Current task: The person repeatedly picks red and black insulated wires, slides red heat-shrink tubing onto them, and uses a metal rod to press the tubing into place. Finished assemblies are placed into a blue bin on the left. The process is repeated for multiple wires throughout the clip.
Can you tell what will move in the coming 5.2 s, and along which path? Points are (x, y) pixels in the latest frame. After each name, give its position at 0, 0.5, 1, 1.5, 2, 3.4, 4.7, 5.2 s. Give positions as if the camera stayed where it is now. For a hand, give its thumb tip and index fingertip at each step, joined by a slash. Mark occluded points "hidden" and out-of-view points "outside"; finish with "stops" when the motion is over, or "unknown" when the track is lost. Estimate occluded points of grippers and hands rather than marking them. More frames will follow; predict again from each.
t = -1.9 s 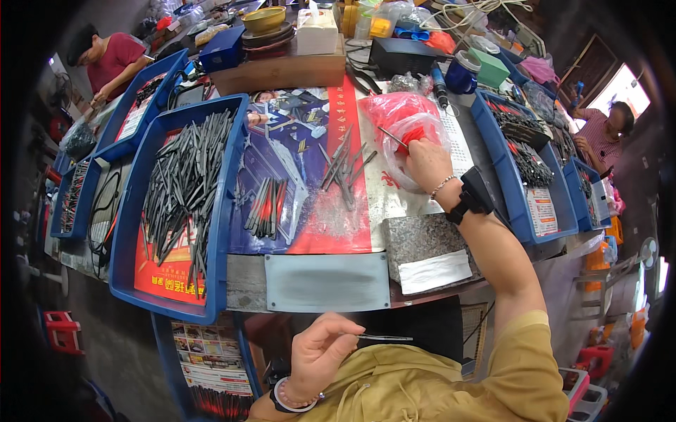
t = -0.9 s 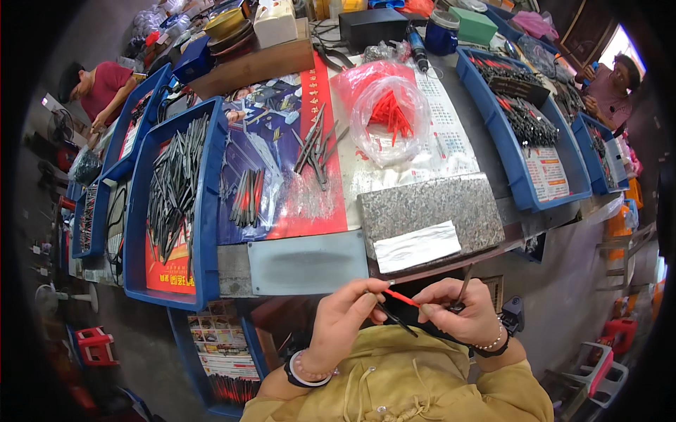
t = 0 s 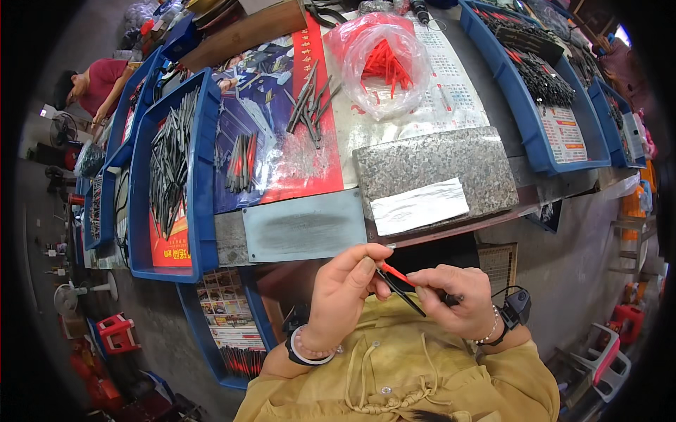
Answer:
screwdriver with black and red handle: (446, 298) (439, 312) (423, 323) (429, 333) (514, 245) (516, 239) (422, 229) (426, 218)
slim black plastic arm: (397, 290) (395, 287) (389, 288) (392, 305) (381, 237) (394, 214) (391, 223) (396, 225)
red plastic insert: (396, 273) (390, 278) (387, 283) (395, 304) (386, 235) (398, 210) hidden hidden
left hand: (365, 261)/(385, 251) (362, 258)/(379, 249) (367, 265)/(380, 261) (383, 309)/(391, 309) (360, 244)/(364, 257) (372, 234)/(377, 222) (388, 236)/(386, 233) (386, 235)/(386, 231)
right hand: (421, 288)/(411, 279) (416, 297)/(404, 282) (401, 306)/(396, 293) (430, 310)/(418, 302) (491, 242)/(470, 226) (526, 230)/(484, 226) (392, 227)/(403, 218) (397, 219)/(407, 217)

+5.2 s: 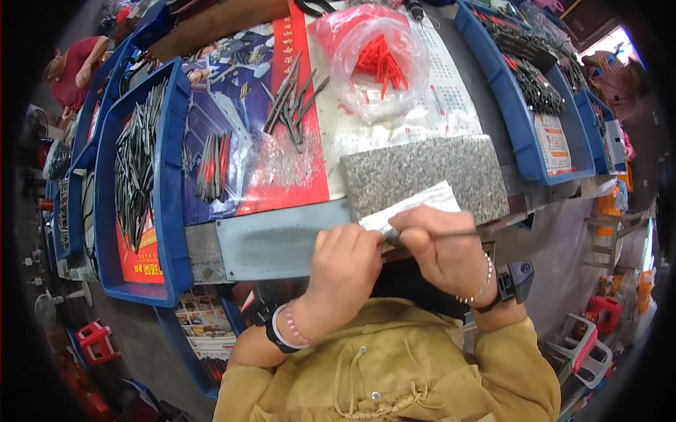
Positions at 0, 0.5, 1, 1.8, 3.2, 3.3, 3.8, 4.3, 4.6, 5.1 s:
screwdriver with black and red handle: (425, 235) (475, 233) (493, 282) (531, 230) (450, 272) (452, 269) (449, 262) (449, 267) (476, 250) (468, 269)
slim black plastic arm: (387, 238) (391, 240) (402, 235) (400, 233) (403, 288) (401, 288) (400, 283) (403, 289) (333, 246) (207, 162)
red plastic insert: hidden (398, 235) (410, 231) (407, 230) (406, 287) (405, 286) (404, 281) (405, 287) (336, 243) (209, 159)
left hand: (376, 249)/(377, 245) (374, 247)/(377, 244) (376, 249)/(378, 246) (373, 246)/(375, 246) (389, 296)/(392, 289) (388, 295)/(393, 289) (381, 290)/(390, 285) (391, 299)/(394, 293) (325, 262)/(328, 255) (208, 175)/(206, 182)
right hand: (394, 237)/(403, 234) (449, 220)/(434, 214) (433, 281)/(432, 240) (504, 206)/(486, 196) (424, 271)/(410, 276) (426, 267)/(413, 272) (426, 257)/(413, 266) (419, 269)/(412, 273) (456, 243)/(443, 243) (443, 266)/(433, 271)

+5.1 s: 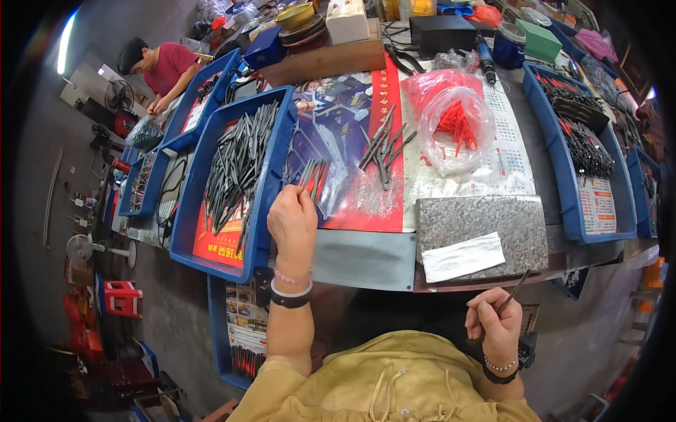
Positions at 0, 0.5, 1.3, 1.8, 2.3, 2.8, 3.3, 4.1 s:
screwdriver with black and red handle: (501, 308) (489, 306) (488, 314) (482, 319) (499, 302) (484, 300) (460, 150) (451, 311)
slim black plastic arm: hidden hidden hidden (367, 149) (388, 205) (419, 305) (401, 310) (415, 304)
left hand: (304, 190)/(301, 195) (361, 228)/(369, 210) (384, 215)/(395, 199) (363, 152)/(353, 154) (414, 248)/(407, 243) (407, 312)/(411, 298) (379, 315)/(382, 307) (410, 308)/(417, 296)
right hand: (481, 302)/(472, 305) (470, 301)/(462, 303) (466, 310)/(458, 310) (459, 318)/(453, 317) (476, 300)/(476, 282) (450, 310)/(450, 308) (466, 153)/(463, 148) (422, 314)/(424, 298)

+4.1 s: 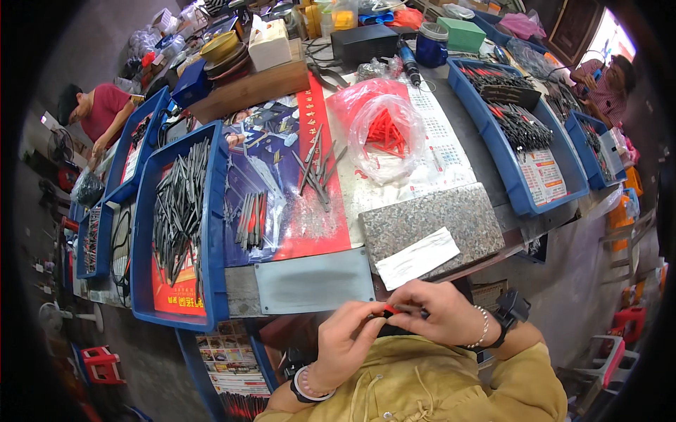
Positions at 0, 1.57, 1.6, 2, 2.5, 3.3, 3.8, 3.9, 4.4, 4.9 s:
screwdriver with black and red handle: (419, 311) (446, 324) (445, 325) (443, 329) (442, 341) (429, 362) (444, 358) (444, 349) (460, 271) (459, 266)
slim black plastic arm: (382, 313) (400, 328) (400, 328) (399, 325) (399, 327) (395, 329) (402, 335) (400, 333) (389, 283) (392, 282)
red plastic insert: (390, 309) (396, 314) (395, 314) (394, 313) (394, 319) (394, 326) (404, 334) (403, 332) (394, 280) (397, 280)
left hand: (379, 318)/(382, 305) (367, 308)/(382, 298) (367, 307)/(383, 298) (369, 304)/(385, 296) (369, 306)/(385, 300) (375, 309)/(386, 308) (389, 337)/(399, 337) (388, 336)/(397, 337) (371, 292)/(375, 291) (371, 291)/(375, 289)
right hand: (391, 322)/(389, 306) (416, 328)/(405, 315) (415, 327)/(405, 314) (415, 329)/(406, 315) (419, 335)/(409, 322) (415, 348)/(404, 333) (436, 336)/(420, 330) (435, 330)/(424, 320) (446, 268)/(446, 258) (449, 267)/(437, 258)

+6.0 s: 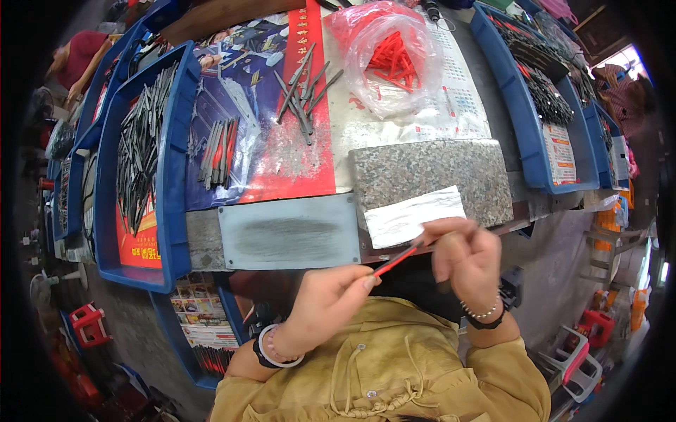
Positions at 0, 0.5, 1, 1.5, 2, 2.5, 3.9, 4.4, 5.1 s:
screwdriver with black and red handle: (456, 241) (501, 284) (469, 237) (524, 257) (455, 239) (430, 246) (470, 239) (543, 241) (441, 278)
slim black plastic arm: (389, 266) (374, 250) (372, 252) (413, 229) (408, 229) (396, 230) (396, 233) (412, 240) (405, 286)
red plastic insert: (392, 264) (378, 247) (376, 248) (419, 227) (409, 229) hidden (401, 232) (419, 238) (400, 289)
left hand: (369, 280)/(376, 278) (359, 258)/(363, 269) (353, 264)/(360, 273) (389, 239)/(396, 226) (390, 250)/(400, 228) (379, 245)/(378, 243) (378, 244)/(378, 242) (368, 257)/(372, 253) (382, 299)/(387, 286)
right hand: (445, 233)/(430, 238) (441, 268)/(420, 231) (444, 224)/(427, 226) (537, 250)/(491, 236) (424, 239)/(425, 229) (395, 240)/(398, 233) (440, 233)/(427, 217) (551, 224)/(520, 213) (417, 274)/(405, 275)

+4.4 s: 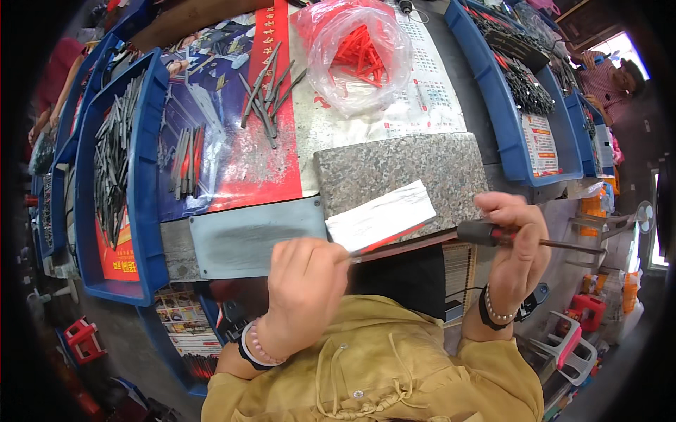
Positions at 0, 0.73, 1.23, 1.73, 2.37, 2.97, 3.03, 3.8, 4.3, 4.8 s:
screwdriver with black and red handle: (523, 239) (416, 279) (424, 274) (429, 247) (418, 271) (433, 271) (429, 272) (450, 272) (432, 301) (376, 77)
slim black plastic arm: (382, 243) (379, 289) (381, 295) (366, 284) (189, 157) hidden hidden hidden hidden hidden
red plastic insert: (390, 239) (374, 292) (375, 300) (359, 297) (192, 159) hidden hidden hidden hidden hidden
slim black plastic arm: hidden hidden hidden hidden hidden hidden hidden hidden (362, 295) (316, 315)
left hand: (338, 261)/(341, 258) (356, 303)/(361, 289) (359, 301)/(374, 310) (346, 293)/(364, 303) (196, 170)/(193, 172) (215, 158)/(212, 154) (225, 147)/(220, 143) (324, 235)/(320, 232) (328, 288)/(335, 281) (283, 309)/(288, 297)
right hand: (530, 222)/(497, 210) (390, 276)/(379, 278) (392, 277)/(381, 278) (406, 247)/(390, 252) (396, 271)/(385, 278) (411, 269)/(401, 276) (407, 272)/(398, 279) (423, 275)/(416, 253) (389, 320)/(382, 303) (375, 84)/(379, 84)

